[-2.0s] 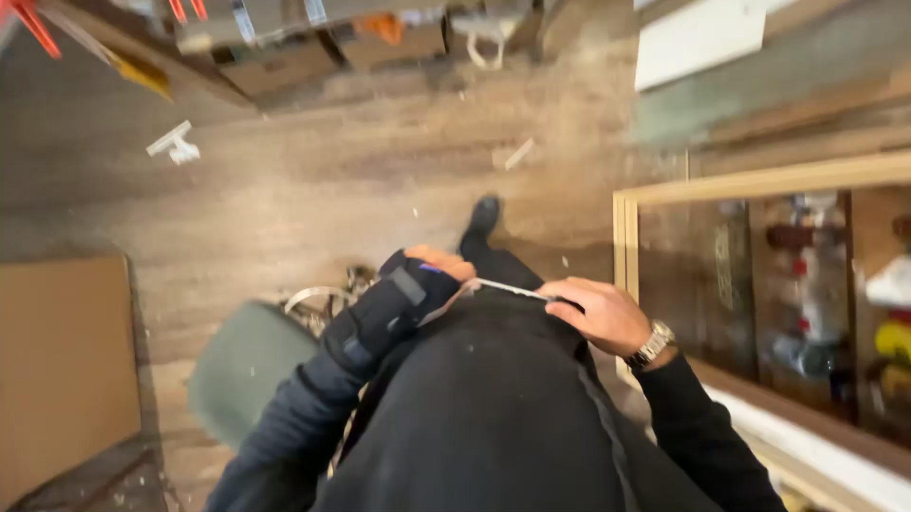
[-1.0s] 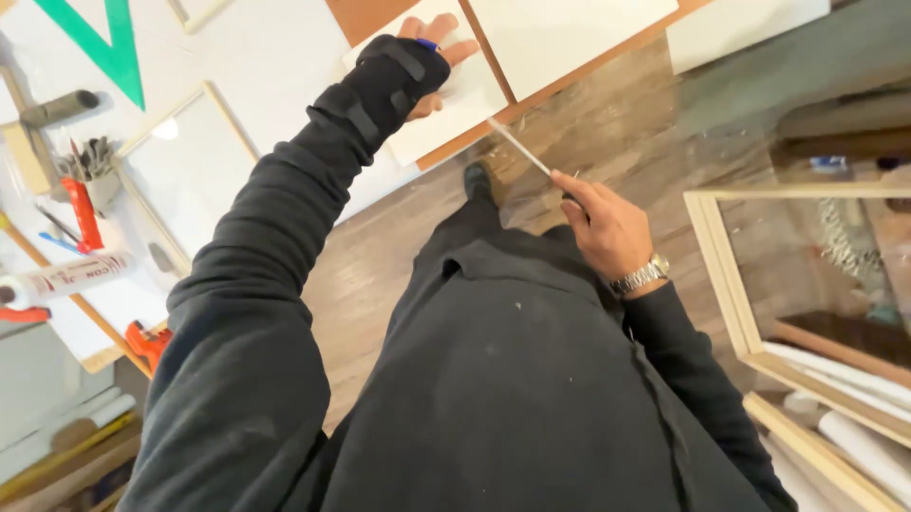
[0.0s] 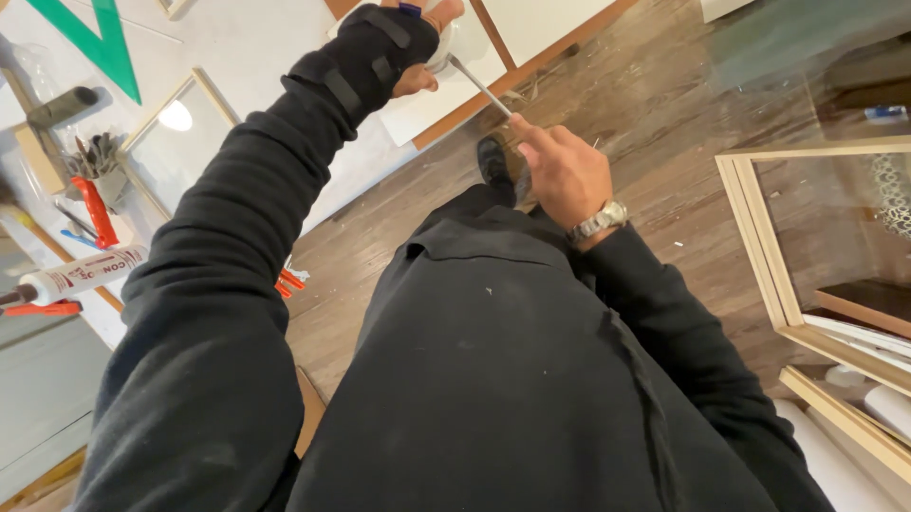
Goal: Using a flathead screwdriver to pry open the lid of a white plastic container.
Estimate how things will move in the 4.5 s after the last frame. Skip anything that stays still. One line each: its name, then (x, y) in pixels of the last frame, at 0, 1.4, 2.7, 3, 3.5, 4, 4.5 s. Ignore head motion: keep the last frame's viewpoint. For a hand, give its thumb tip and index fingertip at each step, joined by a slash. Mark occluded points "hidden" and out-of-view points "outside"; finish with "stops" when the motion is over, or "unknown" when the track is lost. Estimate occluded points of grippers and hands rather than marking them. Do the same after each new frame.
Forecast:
flathead screwdriver with black handle: (508, 114) (504, 120) (509, 129) (506, 129) (516, 126) (533, 120) (536, 139)
white plastic container with lid: (424, 43) (425, 54) (430, 54) (431, 53) (429, 56) (433, 56) (441, 54)
right hand: (524, 148)/(514, 116) (525, 163)/(510, 121) (516, 172)/(515, 128) (513, 177)/(511, 133) (529, 161)/(526, 124) (543, 163)/(538, 128) (552, 183)/(541, 139)

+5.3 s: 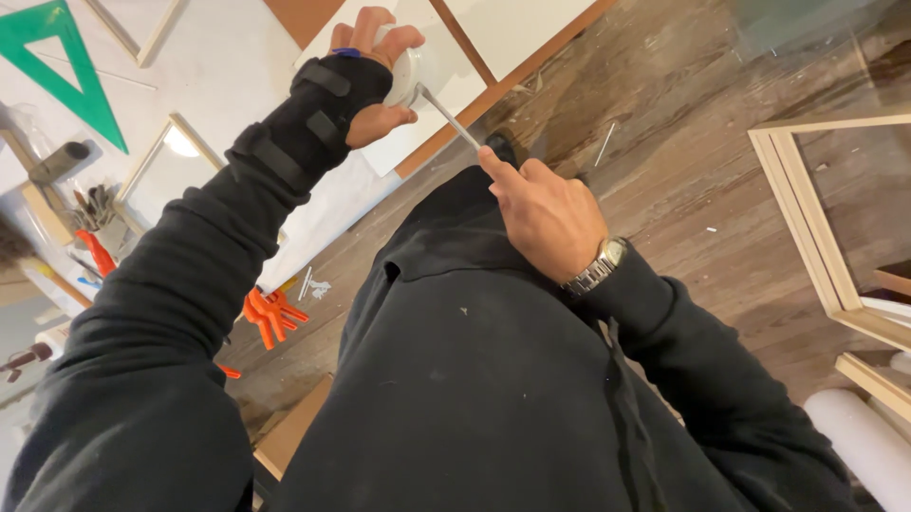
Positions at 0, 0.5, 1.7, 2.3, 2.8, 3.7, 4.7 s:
flathead screwdriver with black handle: (478, 145) (477, 141) (473, 132) (468, 138) (464, 137) (468, 118) (459, 123)
left hand: (405, 117)/(412, 42) (403, 116)/(410, 42) (399, 120)/(407, 49) (406, 100)/(391, 36) (394, 104)/(387, 20) (396, 108)/(393, 30) (394, 107)/(392, 27)
right hand: (497, 193)/(483, 150) (503, 187)/(481, 144) (499, 164)/(483, 134) (486, 179)/(476, 144) (482, 175)/(471, 137) (494, 164)/(475, 125) (479, 168)/(462, 122)

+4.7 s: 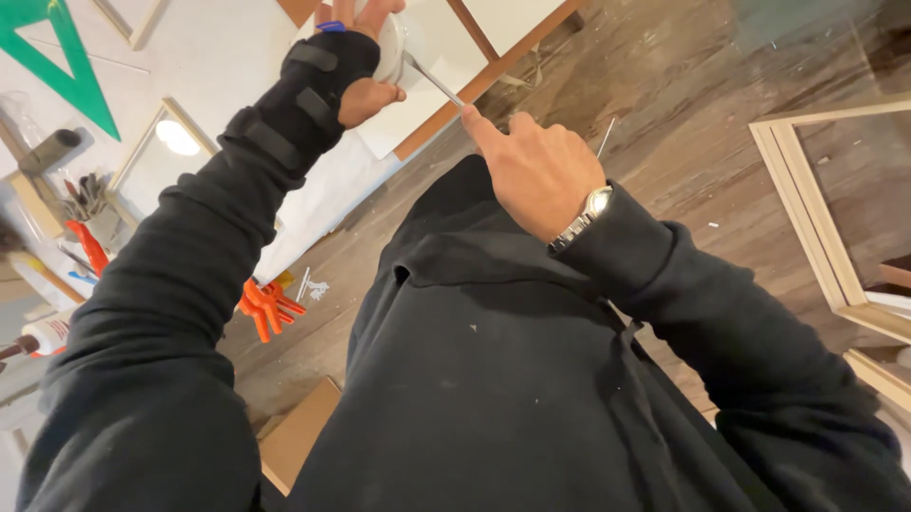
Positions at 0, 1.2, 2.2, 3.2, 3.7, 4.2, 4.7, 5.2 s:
flathead screwdriver with black handle: (464, 107) (468, 109) (471, 115) (461, 110) (458, 110) (456, 103) (454, 104) (441, 92)
white plastic container with lid: (374, 51) (370, 48) (373, 58) (372, 65) (368, 73) (356, 62) (368, 52) (367, 50)
left hand: (396, 92)/(394, 7) (394, 95)/(387, 9) (390, 104)/(388, 17) (380, 113)/(382, 26) (382, 117)/(378, 35) (389, 103)/(364, 18) (389, 97)/(373, 14) (392, 94)/(377, 1)
right hand: (484, 153)/(467, 105) (493, 149)/(479, 115) (495, 145)/(475, 110) (492, 144)/(475, 110) (481, 140)/(468, 115) (489, 145)/(467, 105) (485, 147)/(461, 98) (481, 139)/(446, 88)

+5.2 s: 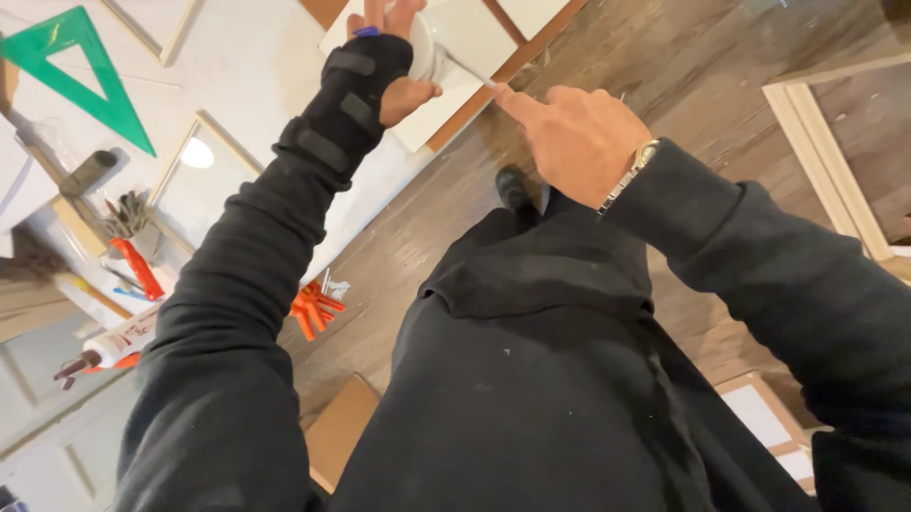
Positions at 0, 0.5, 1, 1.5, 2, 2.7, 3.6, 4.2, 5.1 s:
flathead screwdriver with black handle: (494, 88) (498, 100) (501, 111) (496, 105) (494, 107) (502, 96) (509, 92) (495, 109) (510, 105)
left hand: (433, 94)/(418, 6) (423, 98)/(415, 16) (429, 103)/(424, 27) (424, 109)/(425, 28) (416, 107)/(401, 49) (427, 86)/(398, 34) (435, 101)/(425, 22) (424, 108)/(419, 20) (414, 103)/(404, 9)
right hand: (535, 130)/(498, 84) (532, 133)/(508, 88) (533, 136)/(516, 98) (519, 135)/(507, 106) (526, 130)/(500, 106) (529, 138)/(510, 94) (534, 128)/(517, 99) (522, 133)/(502, 108) (539, 143)/(520, 104)

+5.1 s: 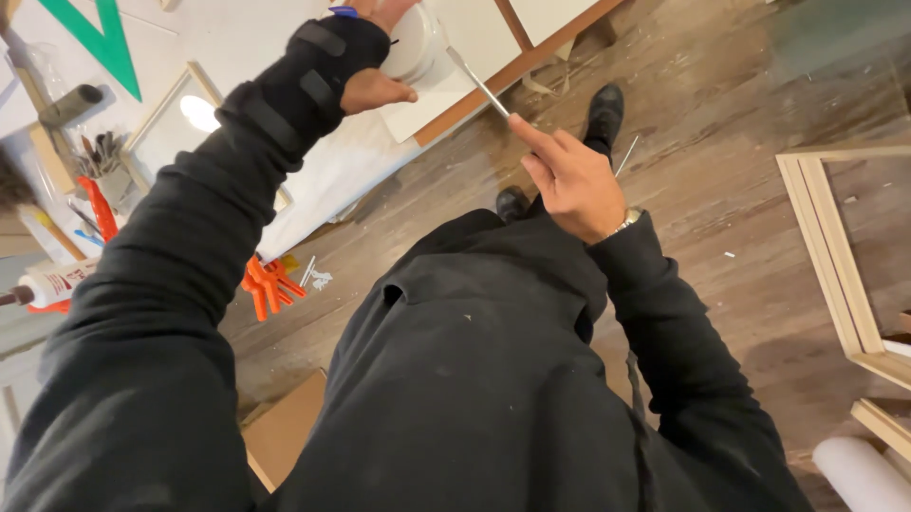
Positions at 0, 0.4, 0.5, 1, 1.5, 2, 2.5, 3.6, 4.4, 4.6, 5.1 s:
flathead screwdriver with black handle: (505, 114) (501, 115) (499, 114) (506, 134) (498, 118) (501, 107) (529, 91) (504, 129) (510, 111) (504, 112) (501, 112)
white plastic container with lid: (404, 46) (411, 48) (409, 51) (414, 57) (417, 65) (417, 61) (399, 32) (417, 57) (424, 58) (413, 63) (417, 60)
left hand: (410, 93)/outside (430, 92)/outside (427, 97)/(435, 9) (426, 101)/(431, 12) (420, 108)/(433, 17) (415, 112)/(437, 27) (437, 80)/outside (436, 103)/(443, 20) (428, 106)/(437, 26) (424, 111)/(438, 29) (425, 108)/(438, 35)
right hand: (529, 161)/(516, 115) (525, 165)/(507, 113) (527, 164)/(507, 110) (530, 165)/(509, 128) (519, 151)/(504, 116) (520, 137)/(509, 107) (545, 148)/(534, 96) (525, 171)/(509, 121) (531, 158)/(518, 116) (525, 151)/(511, 115) (521, 147)/(508, 116)

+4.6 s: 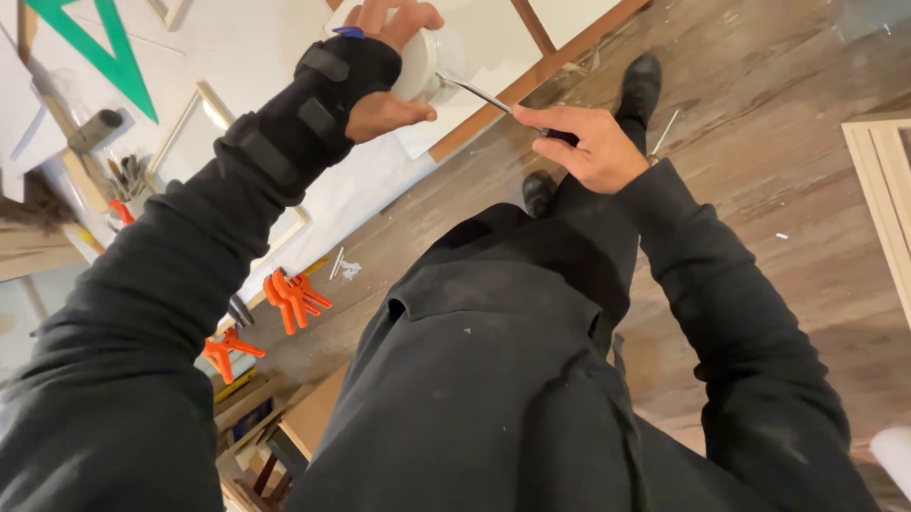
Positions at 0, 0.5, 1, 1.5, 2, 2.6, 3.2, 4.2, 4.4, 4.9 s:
flathead screwdriver with black handle: (510, 110) (508, 107) (549, 92) (498, 132) (503, 139) (500, 147) (501, 126) (492, 120) (493, 135) (525, 116)
white plastic container with lid: (410, 67) (413, 64) (401, 45) (416, 53) (416, 59) (408, 58) (411, 52) (399, 65) (395, 62) (406, 44)
left hand: (426, 116)/(431, 28) (427, 112)/(432, 35) (441, 89)/outside (434, 99)/(420, 7) (434, 106)/(421, 9) (429, 105)/(416, 10) (431, 113)/(427, 79) (413, 113)/(408, 18) (411, 113)/(403, 19) (443, 97)/(422, 77)
right hand: (536, 149)/(517, 112) (533, 143)/(516, 112) (575, 153)/(557, 98) (518, 189)/(504, 128) (525, 187)/(510, 134) (523, 183)/(504, 145) (532, 166)/(516, 120) (510, 155)/(500, 127) (511, 160)/(491, 129) (549, 179)/(534, 121)

